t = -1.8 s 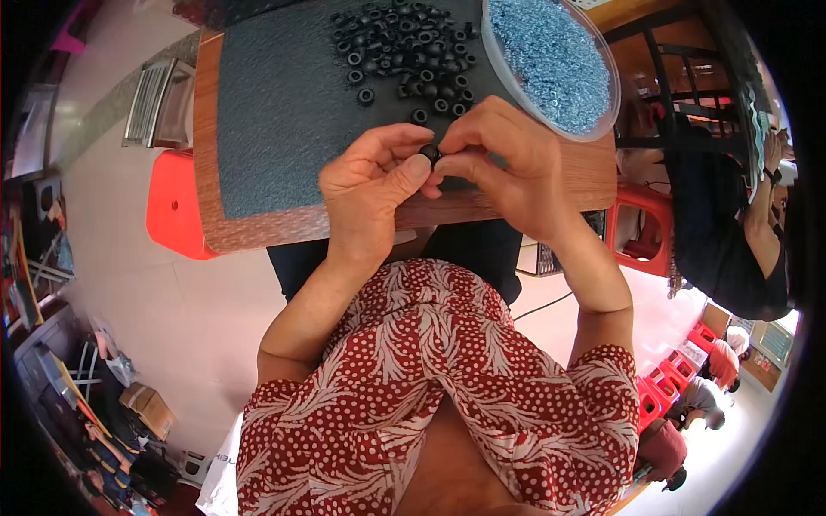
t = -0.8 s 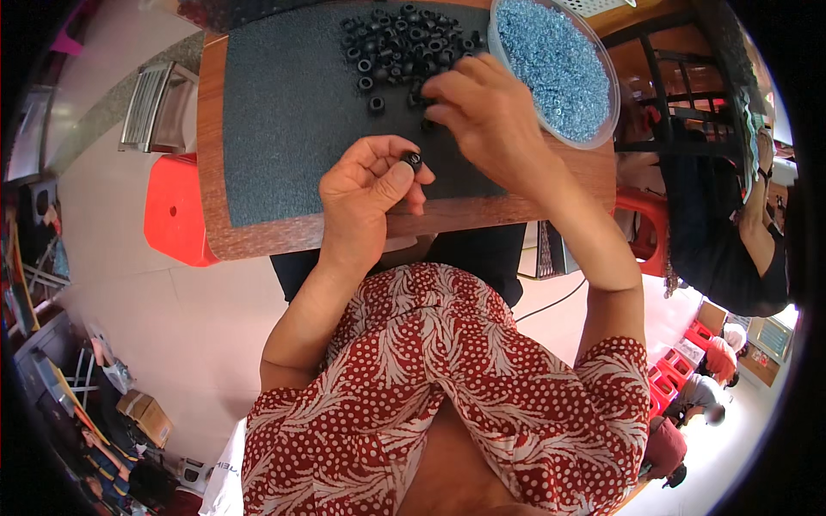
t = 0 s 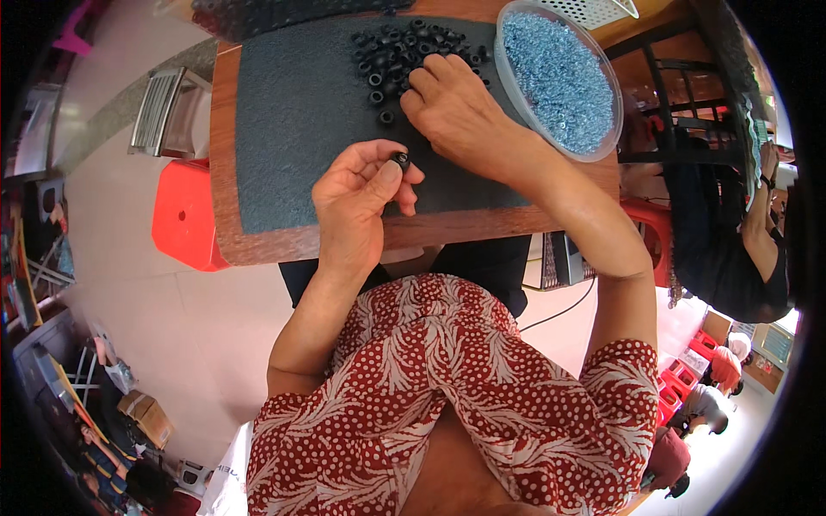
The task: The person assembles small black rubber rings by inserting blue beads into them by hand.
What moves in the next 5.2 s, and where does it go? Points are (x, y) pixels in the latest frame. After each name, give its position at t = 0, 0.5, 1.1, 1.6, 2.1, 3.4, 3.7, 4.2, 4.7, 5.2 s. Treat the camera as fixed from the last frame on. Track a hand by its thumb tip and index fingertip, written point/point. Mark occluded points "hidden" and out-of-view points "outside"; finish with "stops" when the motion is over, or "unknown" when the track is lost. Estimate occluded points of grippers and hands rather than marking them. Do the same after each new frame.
black round ring body: (400, 161) (414, 158) (434, 168) (436, 172) (447, 174) (468, 181) (465, 186) (466, 185) stops
small black plug insert: hidden (429, 148) (449, 161) (450, 167) (458, 173) hidden hidden hidden hidden hidden
left hand: (393, 162)/(400, 150) (405, 158)/(415, 142) (433, 172)/(438, 147) (435, 176)/(440, 155) (446, 179)/(446, 159) (459, 173)/(464, 175) (457, 172)/(466, 177) (452, 175)/(469, 187) (465, 174)/(472, 182) (456, 170)/(466, 176)
right hand: (425, 116)/(423, 105) (444, 148)/(438, 136) (462, 163)/(455, 150) (462, 167)/(459, 158) (466, 179)/(467, 166) (464, 204)/(478, 172) (463, 196)/(485, 182) (463, 198)/(487, 189) (468, 198)/(482, 177) (457, 198)/(482, 181)

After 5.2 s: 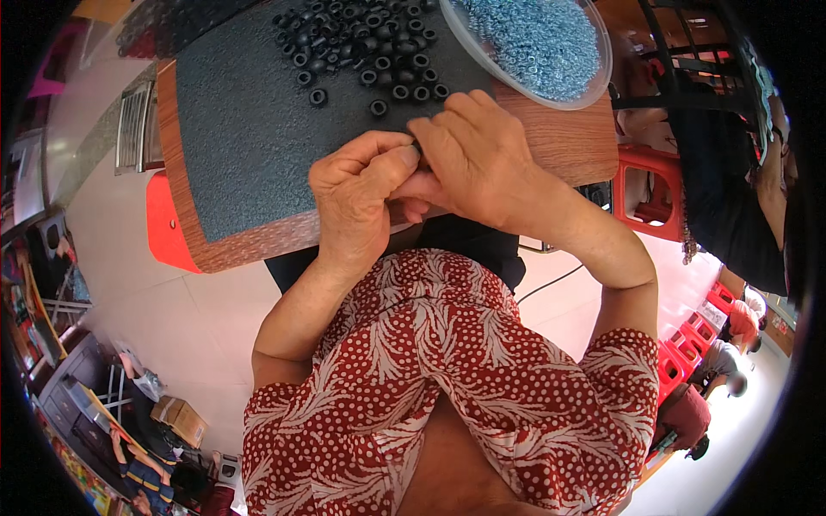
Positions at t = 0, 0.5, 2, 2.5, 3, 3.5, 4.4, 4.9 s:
black round ring body: (378, 107) (378, 107) hidden hidden (373, 138) (390, 146) (385, 139) (381, 139)
left hand: (404, 146)/(420, 151) (397, 151)/(421, 158) (378, 121)/(362, 103) (372, 112)/(372, 93) (374, 142)/(370, 135) (383, 144)/(384, 132) (374, 131)/(388, 127) (367, 130)/(383, 127)
right hand: (415, 177)/(440, 153) (425, 173)/(458, 161) outside (501, 36)/(498, 22) (503, 29)/(495, 16) (475, 37)/(479, 32) (488, 16)/(488, 18) (495, 26)/(493, 21)

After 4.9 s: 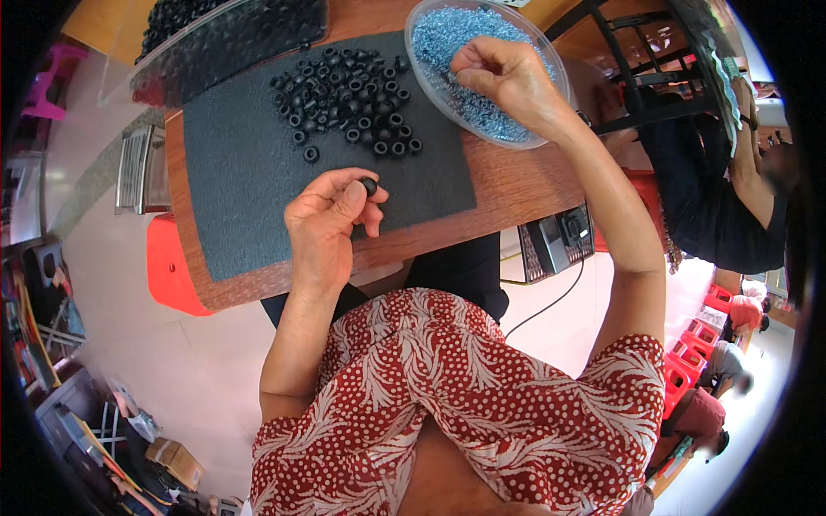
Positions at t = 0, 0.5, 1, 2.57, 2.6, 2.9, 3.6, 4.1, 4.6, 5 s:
black round ring body: (366, 187) (323, 175) (310, 176) hidden hidden hidden hidden hidden hidden hidden
tangled clump of bluish springs: (454, 75) (349, 160) (349, 160) (345, 157) (344, 157) (343, 156) (350, 167) (352, 161) (347, 158) (345, 155)
left hand: (355, 180)/(369, 177) (314, 172)/(324, 165) (296, 171)/(306, 160) (331, 156)/(342, 145) (331, 157)/(342, 145) (347, 162)/(344, 150) (342, 148)/(352, 170) (360, 171)/(349, 150) (341, 160)/(340, 165) (344, 160)/(336, 162)
right hand: (463, 77)/(461, 72) (375, 116)/(378, 108) (378, 157)/(362, 151) (356, 162)/(360, 149) (355, 162)/(360, 148) (354, 151)/(359, 143) (362, 163)/(366, 155) (366, 155)/(369, 146) (362, 155)/(363, 145) (355, 157)/(355, 143)

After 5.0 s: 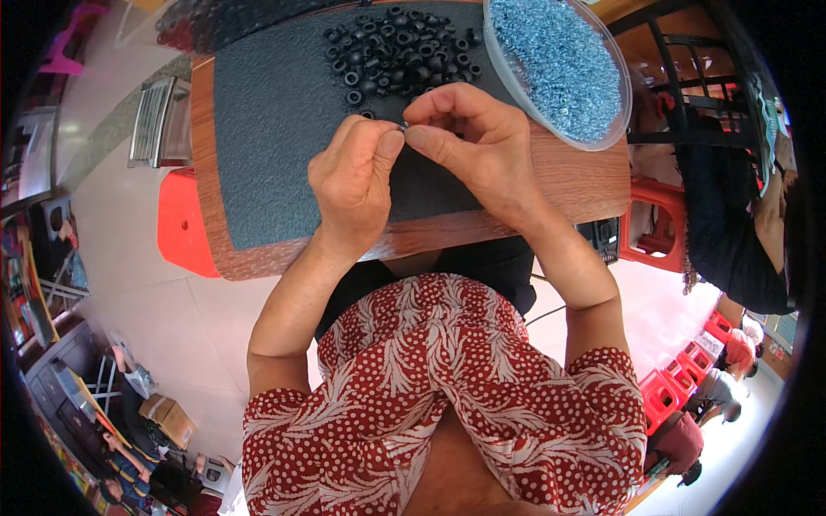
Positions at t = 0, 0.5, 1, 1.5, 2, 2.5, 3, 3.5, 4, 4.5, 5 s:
left hand: (402, 133)/(392, 134) (404, 138)/(393, 111) (393, 133)/(392, 122) (395, 127)/(401, 126) (379, 115)/(391, 129) (393, 122)/(397, 128) (401, 131)/(397, 118) (389, 124)/(394, 124) (401, 127)/(400, 117) (396, 124)/(392, 125) (337, 110)/(376, 130)
right hand: (415, 132)/(416, 117) (415, 124)/(417, 110) (407, 138)/(412, 115) (413, 139)/(414, 111) (424, 132)/(416, 109) (410, 131)/(416, 124) (414, 133)/(416, 127) (422, 136)/(422, 123) (420, 127)/(418, 117) (444, 120)/(444, 103) (458, 123)/(456, 106)

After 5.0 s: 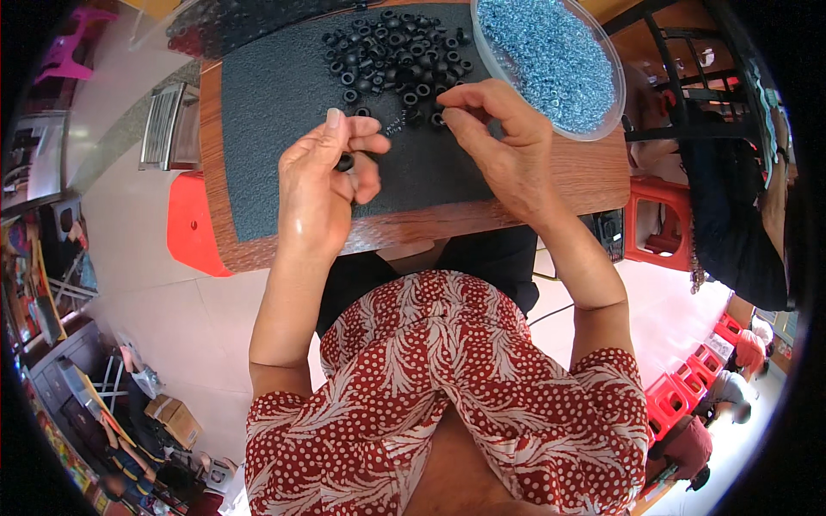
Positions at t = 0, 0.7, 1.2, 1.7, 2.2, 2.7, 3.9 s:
black round ring body: (345, 163) (388, 157) (404, 152) (411, 152) (408, 156) (402, 157) (401, 172)
tiny bluish spring: (441, 108) (443, 136) (424, 150) (418, 148) hidden hidden (404, 170)
left hand: (334, 108)/(373, 127) (372, 145)/(404, 137) (390, 143)/(410, 134) (397, 148)/(410, 133) (397, 157)/(405, 142) (391, 156)/(402, 142) (390, 172)/(403, 158)
right hand: (453, 118)/(449, 101) (458, 139)/(449, 123) (440, 156)/(437, 141) (435, 154)/(434, 143) (429, 172)/(417, 145) (429, 182)/(414, 146) (408, 94)/(403, 91)

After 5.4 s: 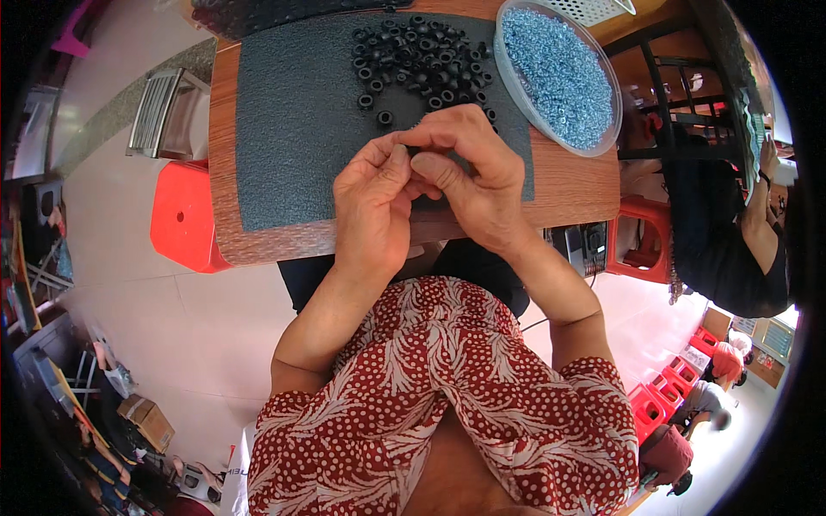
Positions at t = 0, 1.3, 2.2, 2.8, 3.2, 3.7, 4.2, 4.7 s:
black round ring body: (412, 152) (446, 166) (464, 177) (465, 176) (472, 180) (467, 182) (473, 186) (473, 184)
small black plug insert: hidden (469, 164) (477, 176) (474, 174) (476, 176) (479, 180) (488, 186) (490, 183)
left hand: (396, 143)/(414, 135) (448, 172)/(448, 151) (462, 179)/(467, 162) (462, 178)/(466, 165) (469, 176)/(470, 173) (467, 187)/(468, 167) (471, 190)/(473, 175) (472, 191)/(478, 170)
right hand: (421, 162)/(416, 138) (478, 171)/(479, 152) (486, 187)/(488, 172) (485, 179)/(493, 168) (487, 182)/(488, 169) (494, 186)/(495, 173) (503, 195)/(499, 175) (508, 187)/(502, 172)

